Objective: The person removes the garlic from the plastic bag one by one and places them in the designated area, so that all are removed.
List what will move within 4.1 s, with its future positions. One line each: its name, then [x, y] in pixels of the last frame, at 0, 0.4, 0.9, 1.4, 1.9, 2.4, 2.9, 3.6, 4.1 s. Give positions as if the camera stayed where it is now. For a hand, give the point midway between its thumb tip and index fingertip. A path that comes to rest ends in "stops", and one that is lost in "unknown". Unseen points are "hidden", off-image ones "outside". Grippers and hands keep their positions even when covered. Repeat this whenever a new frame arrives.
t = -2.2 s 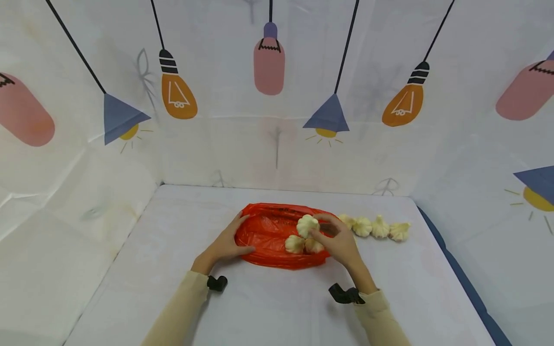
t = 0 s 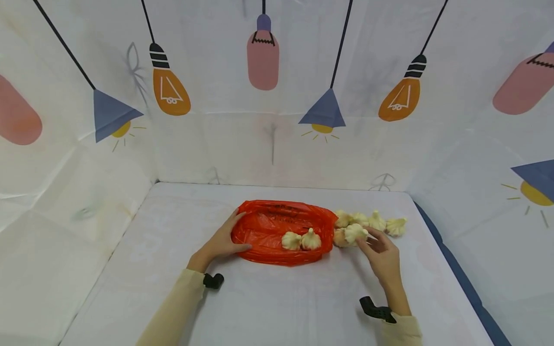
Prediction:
right hand: [364, 236] [369, 237] [372, 238] [372, 240] [371, 239] [372, 238] [383, 226] [359, 213] [318, 211]

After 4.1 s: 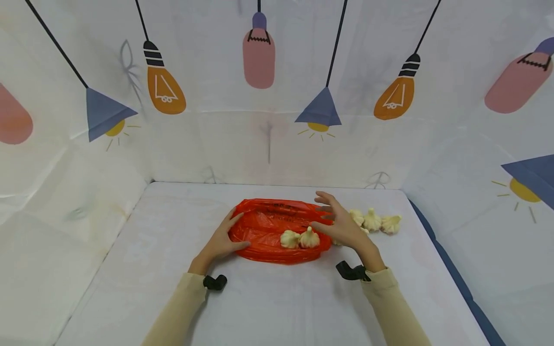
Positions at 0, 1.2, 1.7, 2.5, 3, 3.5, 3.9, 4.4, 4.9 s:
white garlic bulb: [290, 239] [289, 240] [284, 239] [279, 239] [279, 240] [281, 236] [292, 223] [316, 211] [339, 213]
right hand: [314, 209] [293, 239] [284, 240] [280, 242] [279, 243] [285, 238] [296, 225] [323, 213] [347, 215]

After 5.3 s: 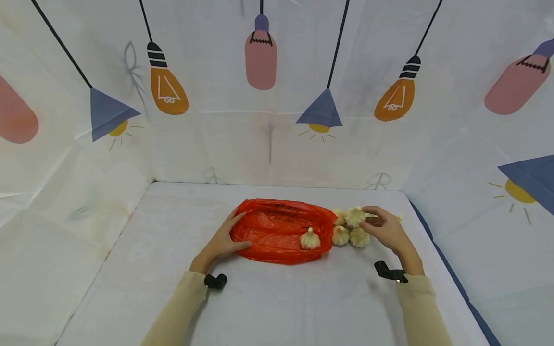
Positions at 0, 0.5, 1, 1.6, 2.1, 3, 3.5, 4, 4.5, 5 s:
white garlic bulb: [356, 217] [376, 222] [384, 228] [385, 234] [382, 238] stops
right hand: [363, 219] [386, 225] [394, 231] [394, 238] [391, 241] [390, 241] [388, 233] [355, 227] [326, 229] [312, 232]

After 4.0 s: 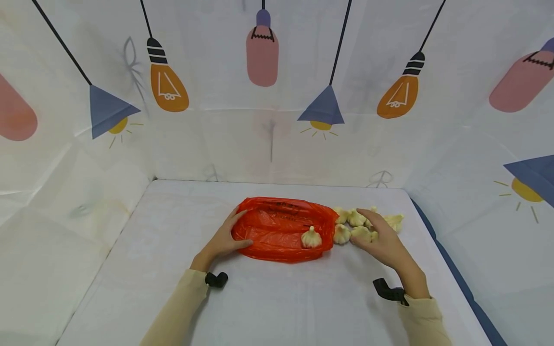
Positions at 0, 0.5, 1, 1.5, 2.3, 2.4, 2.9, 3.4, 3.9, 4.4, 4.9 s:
white garlic bulb: [312, 238] [312, 238] [312, 238] [309, 239] [300, 237] [299, 238] [297, 238] [298, 233] [302, 229] [314, 229] [332, 229]
right hand: [356, 226] [328, 228] [314, 231] [308, 233] [293, 234] [293, 238] [297, 241] [296, 237] [301, 232] [316, 233] [335, 232]

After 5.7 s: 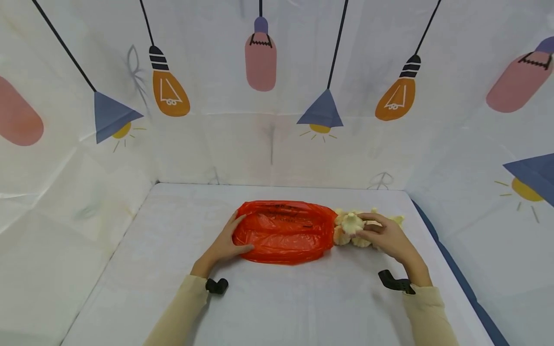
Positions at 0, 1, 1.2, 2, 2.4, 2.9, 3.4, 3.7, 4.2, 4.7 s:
white garlic bulb: [352, 224] [394, 228] [397, 230] [404, 234] [403, 236] [406, 238] stops
right hand: [361, 227] [405, 235] [407, 236] [414, 240] [413, 243] [415, 244] stops

